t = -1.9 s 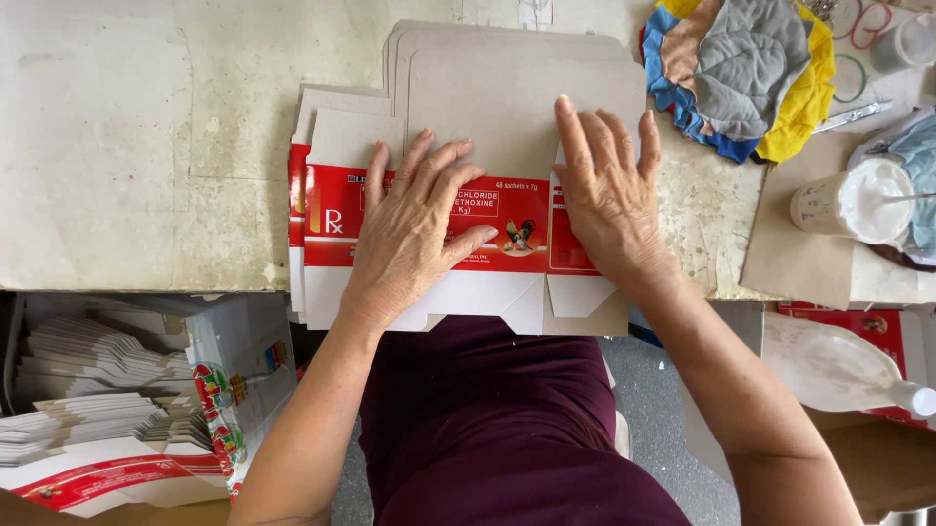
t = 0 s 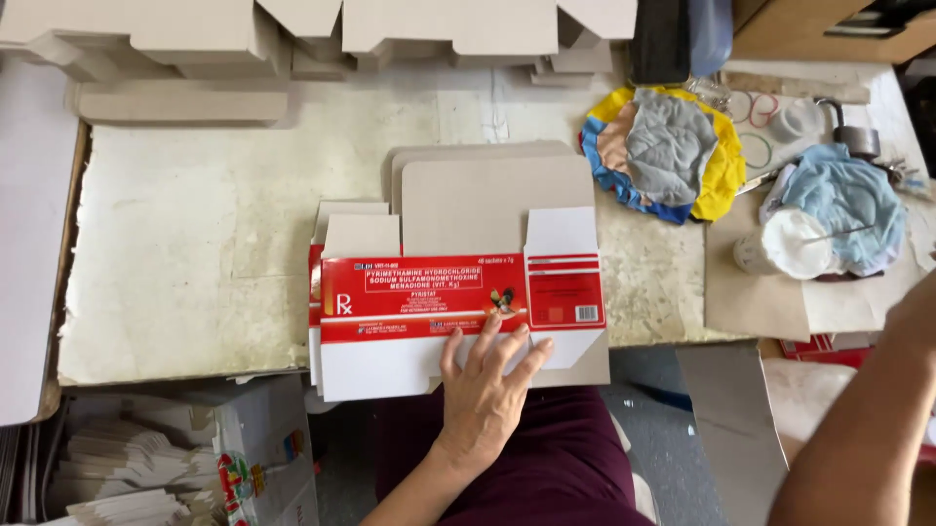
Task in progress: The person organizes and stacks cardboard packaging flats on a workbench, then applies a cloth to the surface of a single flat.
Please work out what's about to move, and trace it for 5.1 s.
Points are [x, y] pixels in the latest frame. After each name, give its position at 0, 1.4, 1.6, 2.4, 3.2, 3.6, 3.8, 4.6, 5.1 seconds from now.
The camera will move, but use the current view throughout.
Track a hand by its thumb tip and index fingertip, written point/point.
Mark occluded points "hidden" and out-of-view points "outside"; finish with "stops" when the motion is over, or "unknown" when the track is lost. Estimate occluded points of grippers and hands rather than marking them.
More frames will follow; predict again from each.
red and white cardboard box flat: [417, 20] outside outside outside [451, 305] [455, 301] [444, 307] [477, 280] [480, 277]
left hand: [532, 370]/[546, 339] [531, 358]/[543, 333] [530, 358]/[544, 334] [525, 361]/[541, 337] [528, 373]/[530, 340] [464, 458]/[464, 438] [284, 440]/[275, 418] [414, 301]/[377, 255] [420, 297]/[379, 243]

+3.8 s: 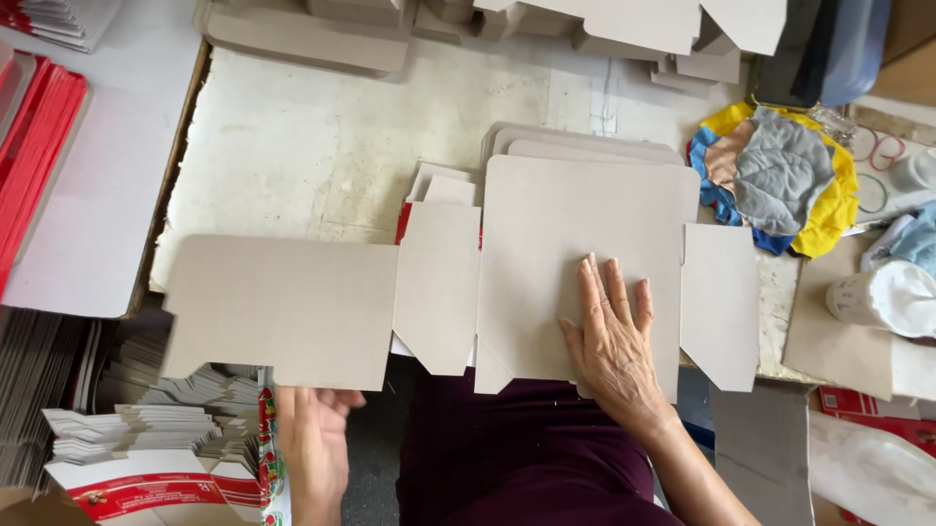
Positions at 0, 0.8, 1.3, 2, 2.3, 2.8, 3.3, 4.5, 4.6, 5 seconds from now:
red and white cardboard box flat: [515, 285] [552, 265] [555, 263] [570, 268] [563, 267] [559, 267] [564, 270] stops
left hand: [342, 376]/[336, 354] [489, 272]/[464, 219] [494, 270]/[467, 208] [545, 288]/[539, 238] [554, 290]/[540, 236] [549, 294]/[536, 235] [549, 295]/[539, 238] [549, 296]/[537, 238] [549, 296]/[537, 237] [552, 301]/[546, 242]
right hand: [566, 323]/[589, 264] [588, 307]/[632, 222] [580, 308]/[629, 226] [609, 307]/[638, 237] [912, 357]/[882, 307] [696, 311]/[691, 280] [650, 330]/[618, 307] [654, 338]/[611, 317] [654, 347]/[610, 332] [706, 349]/[695, 336]

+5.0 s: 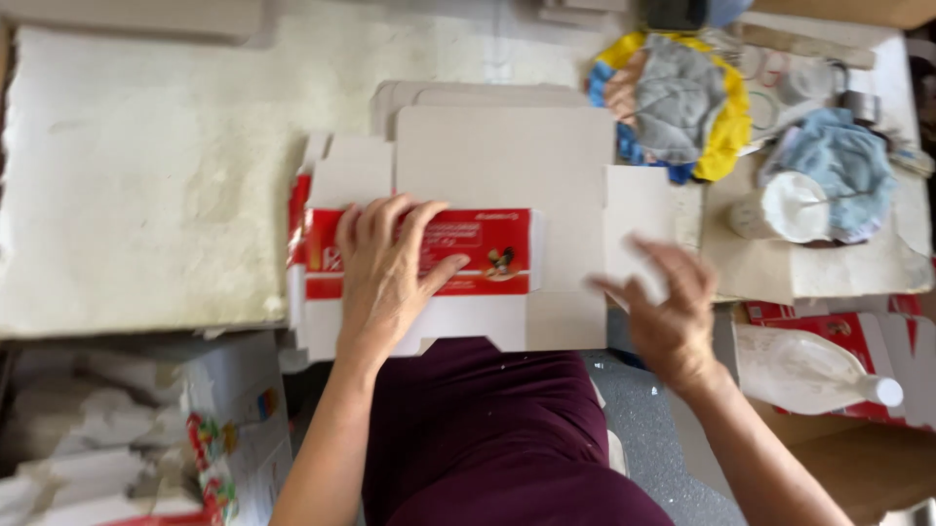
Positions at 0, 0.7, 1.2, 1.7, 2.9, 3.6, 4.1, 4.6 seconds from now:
red and white cardboard box flat: [475, 234] [469, 239] [462, 237] [464, 239] [448, 237] stops
right hand: [623, 281]/[609, 271] [597, 295]/[555, 275] [585, 280]/[525, 256] [590, 315]/[558, 306] [542, 340]/[544, 273] [521, 220]/[516, 162] [511, 220]/[515, 158] [506, 226]/[500, 169]

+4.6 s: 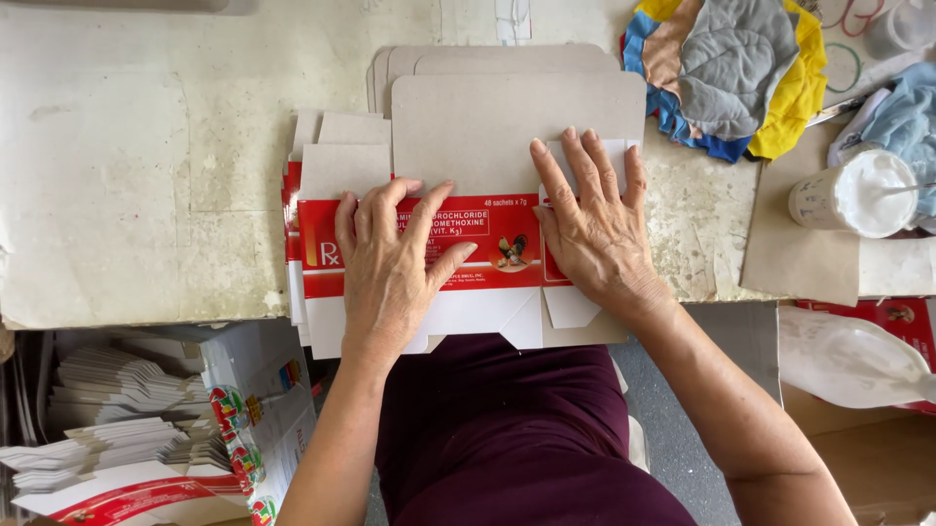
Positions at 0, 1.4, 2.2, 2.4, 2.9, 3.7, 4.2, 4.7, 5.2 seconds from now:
red and white cardboard box flat: hidden hidden hidden hidden outside outside outside [414, 266] [422, 259]
round gray, yellow and blue cloth: [724, 73] [745, 41] [598, 170] [590, 240] [694, 69] stops
left hand: [475, 249]/[446, 188] [537, 324]/[557, 304] [537, 319]/[555, 295] [536, 318]/[554, 296] [535, 321]/[558, 298] [532, 306]/[554, 281] [529, 309]/[553, 285] [533, 316]/[545, 290] [392, 382]/[385, 374]
right hand: [540, 208]/[539, 145] [712, 116]/[736, 25] [551, 210]/[518, 135] [545, 264]/[513, 203] outside outside outside [581, 356]/[544, 292] [510, 267]/[508, 204]

